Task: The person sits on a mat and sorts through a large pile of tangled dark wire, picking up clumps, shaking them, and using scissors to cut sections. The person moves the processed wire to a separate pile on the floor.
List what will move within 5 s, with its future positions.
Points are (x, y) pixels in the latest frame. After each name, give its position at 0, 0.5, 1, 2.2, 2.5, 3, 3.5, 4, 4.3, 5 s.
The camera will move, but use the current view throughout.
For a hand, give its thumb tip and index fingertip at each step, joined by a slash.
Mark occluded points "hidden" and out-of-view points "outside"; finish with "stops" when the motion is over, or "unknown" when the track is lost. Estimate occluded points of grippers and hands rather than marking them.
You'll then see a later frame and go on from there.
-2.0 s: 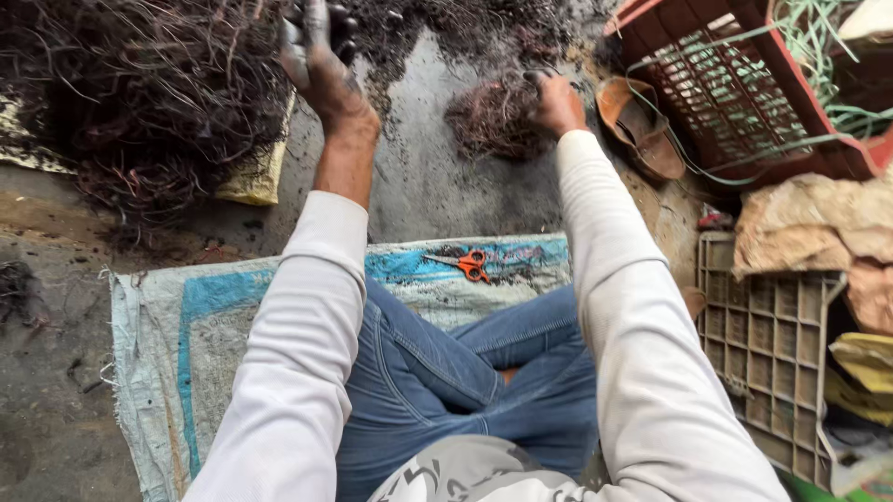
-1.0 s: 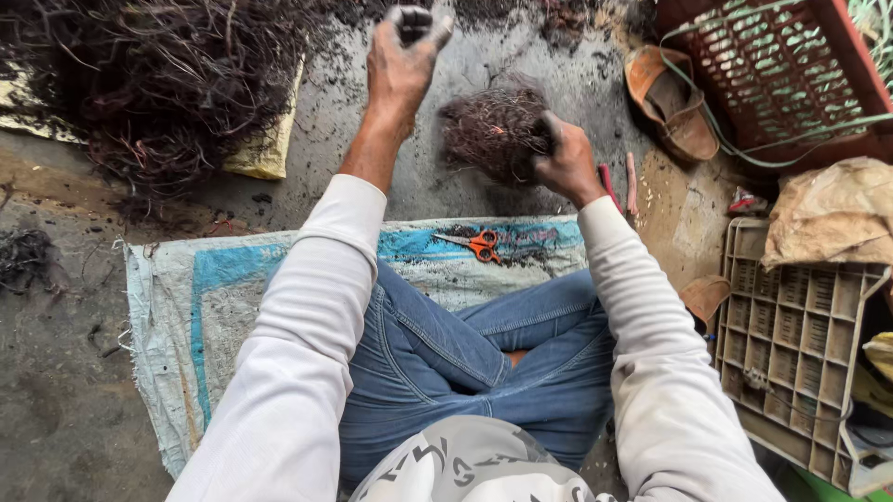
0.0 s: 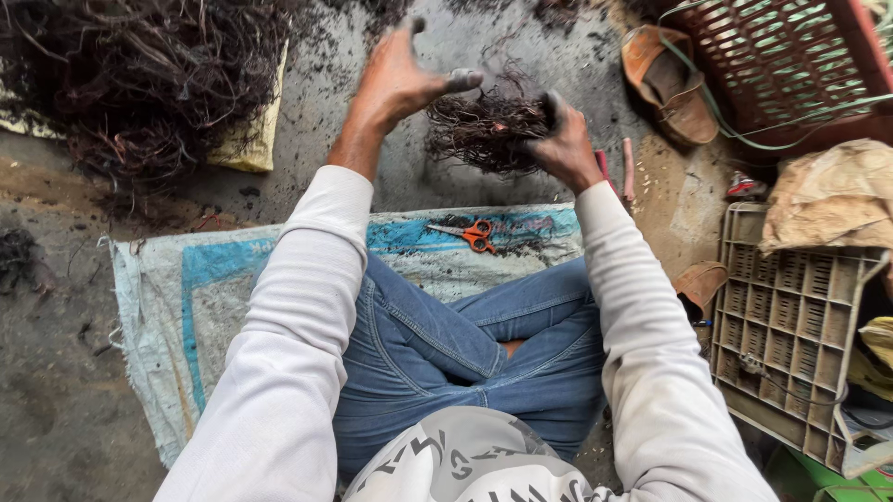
small clump of tangled dark wire: (487, 131) (537, 80) (501, 112) (523, 122) (507, 122) (499, 122) (489, 118) (489, 120) (492, 115) (498, 110)
left hand: (476, 82)/(416, 15) (504, 134)/(492, 74) (477, 130)/(423, 92) (504, 148)/(485, 95) (527, 162)/(492, 100) (509, 140)/(469, 96) (489, 142)/(431, 106) (489, 150)/(433, 102) (487, 145)/(440, 101) (515, 149)/(480, 108)
right hand: (512, 139)/(532, 111) (554, 132)/(580, 79) (599, 138)/(596, 136) (582, 113)/(579, 106) (555, 118)/(554, 111) (559, 118)/(561, 112) (579, 122)/(592, 118) (551, 132)/(556, 136) (545, 130)/(554, 121) (535, 139)/(533, 128)

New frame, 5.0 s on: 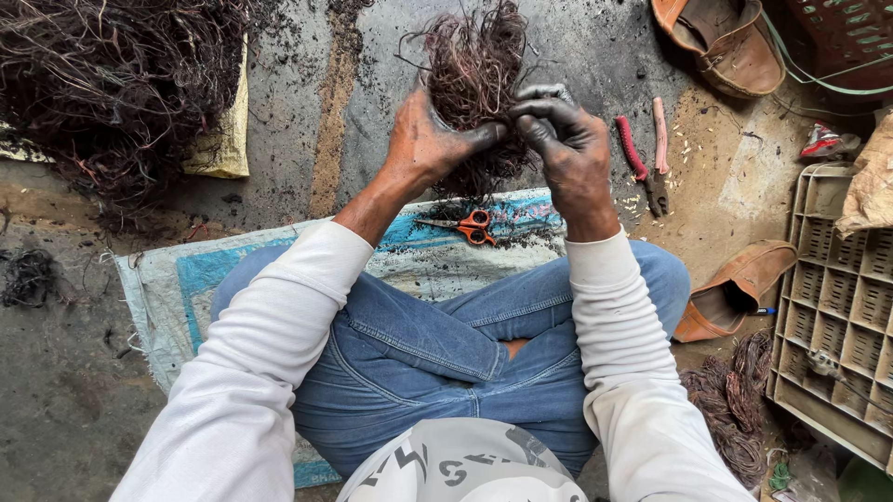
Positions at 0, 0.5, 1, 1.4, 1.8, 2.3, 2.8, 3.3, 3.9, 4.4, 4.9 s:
small clump of tangled dark wire: (474, 89) (482, 108) (476, 100) (474, 85) (508, 86) (472, 128) (467, 152) (508, 105) (514, 93) (492, 95) (509, 98)
left hand: (497, 134)/(462, 85) (481, 120)/(433, 89) (457, 105)/(425, 80) (483, 113)/(461, 67) (467, 102)/(421, 12) (475, 132)/(478, 35) (444, 155)/(490, 87) (464, 156)/(518, 73) (496, 207)/(531, 107) (482, 126)/(465, 30) (493, 135)/outside
right hand: (516, 122)/(515, 109) (538, 105)/(548, 92) (599, 81)/(597, 61) (469, 164)/(514, 67) (516, 134)/(524, 98) (493, 165)/(492, 106) (483, 184)/(470, 132) (516, 131)/(513, 88) (561, 105)/(535, 86) (518, 137)/(521, 95) (499, 141)/(520, 86)

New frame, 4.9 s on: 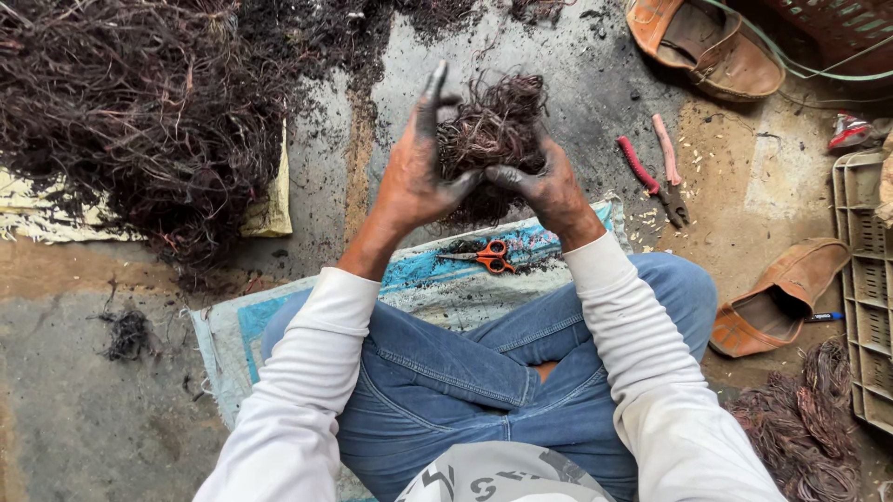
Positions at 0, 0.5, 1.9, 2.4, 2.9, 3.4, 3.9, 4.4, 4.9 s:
small clump of tangled dark wire: (491, 139) (524, 109) (514, 116) (507, 113) (500, 119) (481, 130) (495, 143) (479, 129) (474, 163)
left hand: (481, 173)/(432, 69) (393, 127)/(425, 133) (511, 193)/(490, 105) (509, 208)/(490, 121) (461, 157)/(459, 109) (457, 154)/(442, 112) (465, 182)/(463, 133) (465, 156)/(463, 133) (476, 160)/(474, 125)
right hand: (491, 177)/(504, 127) (574, 113)/(561, 90) (526, 137)/(512, 116) (504, 145)/(502, 122) (505, 154)/(516, 108) (498, 182)/(496, 176) (503, 166)/(512, 130) (543, 167)/(566, 118) (528, 169)/(544, 157)

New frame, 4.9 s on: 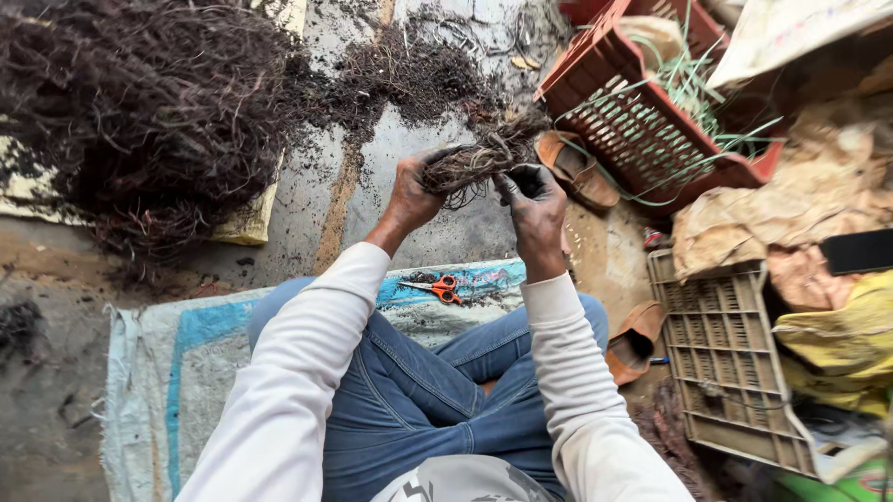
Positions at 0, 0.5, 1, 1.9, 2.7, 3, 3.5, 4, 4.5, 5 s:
small clump of tangled dark wire: (477, 159) (459, 152) (459, 171) (455, 193) (412, 229) stops
orange-handled scissors: (435, 287) (435, 287) (435, 287) (435, 287) (435, 287) (435, 287) (428, 285) (442, 279) (431, 252) (435, 246)
left hand: (457, 175)/(459, 151) (449, 155)/(446, 132) (451, 163)/(450, 147) (429, 182)/(431, 170) (421, 198)/(420, 158) (421, 193)/(421, 180) (419, 205)/(419, 196) (396, 214)/(397, 199) (415, 188)/(420, 187) (415, 196)/(418, 195)
right hand: (498, 177)/(506, 172) (516, 197)/(518, 182) (558, 173)/(562, 157) (529, 148)/(528, 142) (447, 191)/(446, 190) (440, 189)/(442, 182) (442, 283)/(439, 275) (461, 289)/(454, 275) (435, 264)/(429, 259) (442, 257)/(431, 247)

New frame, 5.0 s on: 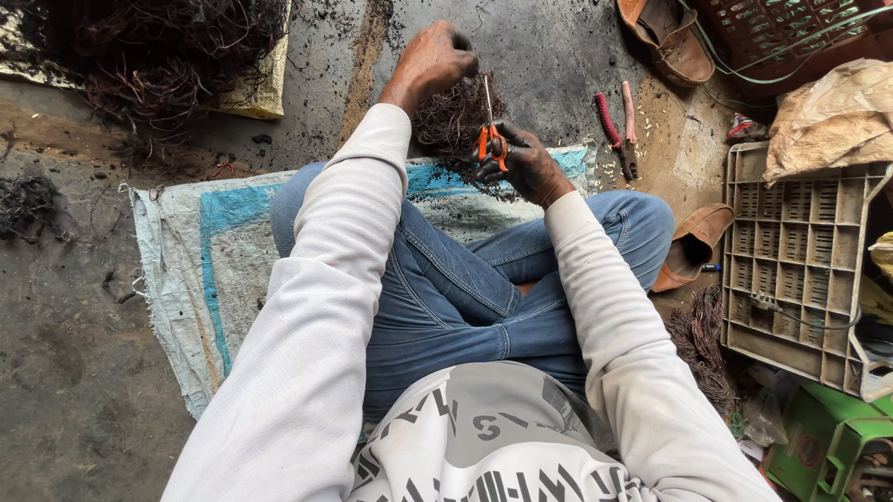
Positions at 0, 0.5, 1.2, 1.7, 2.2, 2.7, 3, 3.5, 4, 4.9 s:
orange-handled scissors: (491, 130) (492, 126) (504, 120) (474, 117) (460, 89) (458, 82) (463, 76) (470, 79) (490, 84) (549, 175)
left hand: (470, 62)/(472, 61) (472, 73)/(467, 62) (446, 51)/(449, 46) (429, 44)/(429, 34) (424, 50)/(426, 38) (421, 59)/(431, 48) (423, 56)/(436, 46) (421, 57)/(435, 47) (420, 52)/(431, 42) (437, 40)/(440, 27)
right hand: (495, 145)/(482, 131) (495, 140)/(481, 127) (505, 135)/(491, 121) (471, 128)/(457, 125) (464, 99)/(441, 98) (461, 95)/(437, 89) (465, 92)/(438, 84) (461, 102)/(443, 84) (475, 103)/(464, 102) (558, 176)/(542, 168)

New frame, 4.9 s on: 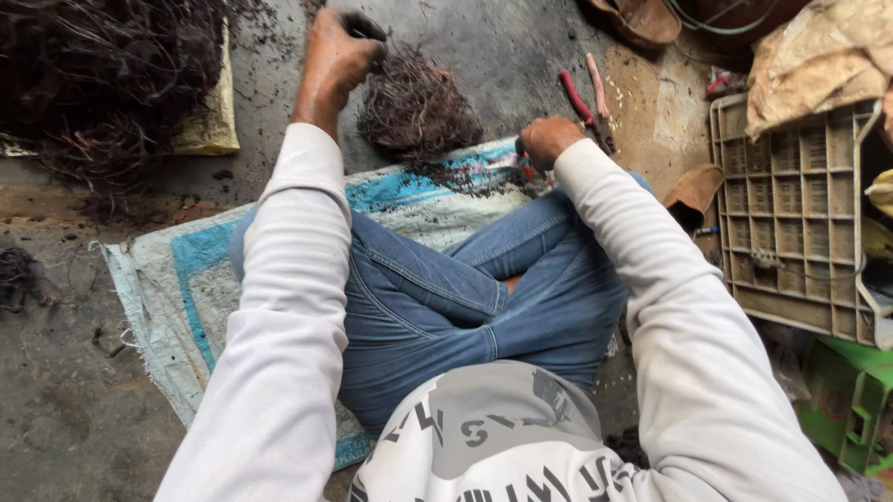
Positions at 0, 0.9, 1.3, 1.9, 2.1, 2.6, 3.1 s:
small clump of tangled dark wire: (417, 107) (417, 107) (417, 107) (428, 101) (440, 54) (472, 2) (455, 30)
orange-handled scissors: (522, 162) (514, 184) (535, 167) stops
left hand: (381, 52)/(382, 39) outside (368, 51)/(350, 36) (404, 81)/(388, 87) (408, 35)/(399, 31) (415, 20)/outside (447, 44)/(410, 15)
right hand: (538, 160)/(521, 155) (507, 156)/(511, 159) (480, 120)/(485, 110) (452, 106)/(464, 89) (476, 75)/(479, 58) (538, 15)/outside (512, 22)/outside

